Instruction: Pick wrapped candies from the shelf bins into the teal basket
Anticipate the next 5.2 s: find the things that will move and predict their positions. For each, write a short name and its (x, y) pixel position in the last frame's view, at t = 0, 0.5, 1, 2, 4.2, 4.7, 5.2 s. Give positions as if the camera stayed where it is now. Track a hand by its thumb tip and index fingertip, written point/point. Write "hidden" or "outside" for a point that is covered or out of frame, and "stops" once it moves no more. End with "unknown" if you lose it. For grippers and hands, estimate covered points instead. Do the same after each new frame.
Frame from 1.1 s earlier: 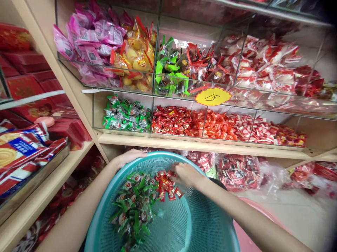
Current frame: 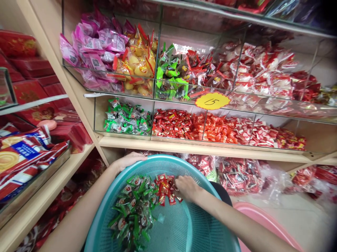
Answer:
teal plastic basket: (162, 211) (163, 211) (163, 214) (164, 213) hidden hidden (162, 188)
red and yellow wrapped candy: hidden hidden hidden (188, 173) (333, 206) (316, 136) hidden
right hand: (175, 191)/(178, 188) (170, 180)/(170, 183) (166, 187)/(169, 185) (189, 170)/(186, 183) (327, 204)/(327, 202) (335, 127)/(322, 133) unknown

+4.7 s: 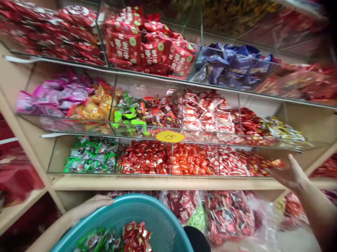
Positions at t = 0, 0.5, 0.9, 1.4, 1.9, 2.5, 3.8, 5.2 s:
teal plastic basket: hidden (121, 251) outside outside outside outside outside outside

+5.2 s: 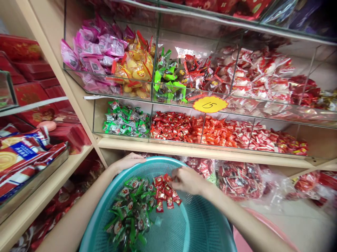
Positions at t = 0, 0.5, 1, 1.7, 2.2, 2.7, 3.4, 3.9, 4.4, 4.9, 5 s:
teal plastic basket: (158, 212) (157, 206) (159, 204) (154, 203) (156, 208) (157, 209) (157, 202) (159, 204) (158, 207) (158, 213) (158, 213)
small red wrapped candy: hidden hidden hidden hidden (194, 136) (164, 173) hidden hidden hidden hidden hidden
small red wrapped candy: hidden hidden hidden hidden hidden hidden hidden hidden (182, 139) (165, 179) (163, 182)
right hand: (171, 181)/(176, 183) (168, 174)/(174, 175) (183, 138)/(186, 135) (184, 137)/(186, 135) (188, 132)/(188, 131) (165, 174)/(166, 176) (168, 162)/(169, 163) (186, 136)/(186, 137) (184, 135)/(185, 140) (168, 176)/(167, 179) (167, 179)/(164, 182)

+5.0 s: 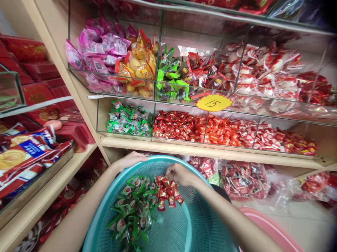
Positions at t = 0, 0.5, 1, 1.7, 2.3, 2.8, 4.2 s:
small red wrapped candy: hidden hidden hidden (183, 130) (164, 177) hidden hidden
right hand: (170, 178)/(167, 181) (166, 183)/(164, 184) (179, 134)/(178, 135) (182, 127)/(180, 129) (171, 172)/(169, 176) (169, 162)/(169, 166) (175, 164)/(175, 166)

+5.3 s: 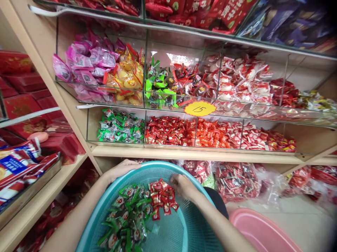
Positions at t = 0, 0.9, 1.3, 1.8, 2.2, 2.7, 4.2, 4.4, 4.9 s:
small red wrapped candy: hidden hidden (177, 139) (173, 171) (174, 187) (174, 188) hidden hidden hidden
small red wrapped candy: hidden hidden hidden hidden hidden hidden hidden (179, 134) (169, 173)
right hand: (176, 185)/(171, 184) (165, 138)/(173, 139) (175, 140)/(180, 142) (174, 175)/(178, 175) (176, 190)/(178, 187) (176, 191)/(178, 189) (179, 142)/(177, 139) (178, 140)/(177, 136) (169, 176)/(169, 172)

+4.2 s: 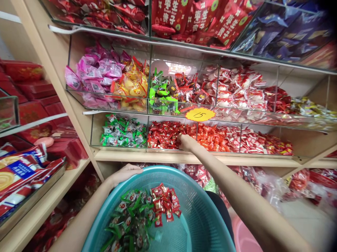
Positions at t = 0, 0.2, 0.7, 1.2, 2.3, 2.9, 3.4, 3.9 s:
teal plastic basket: (158, 218) (157, 221) (158, 224) (159, 223) (159, 217) (159, 225) (159, 227) (157, 222)
small red wrapped candy: hidden (180, 138) (172, 177) (169, 184) hidden hidden hidden hidden
small red wrapped candy: hidden hidden hidden hidden (166, 141) (170, 183) (173, 193) hidden
right hand: (181, 146)/(178, 143) (179, 144)/(179, 140) (172, 180)/(172, 176) (170, 187)/(170, 184) (166, 143)/(166, 139) (172, 187)/(174, 184) (179, 204)/(177, 195) (174, 200)/(172, 192)

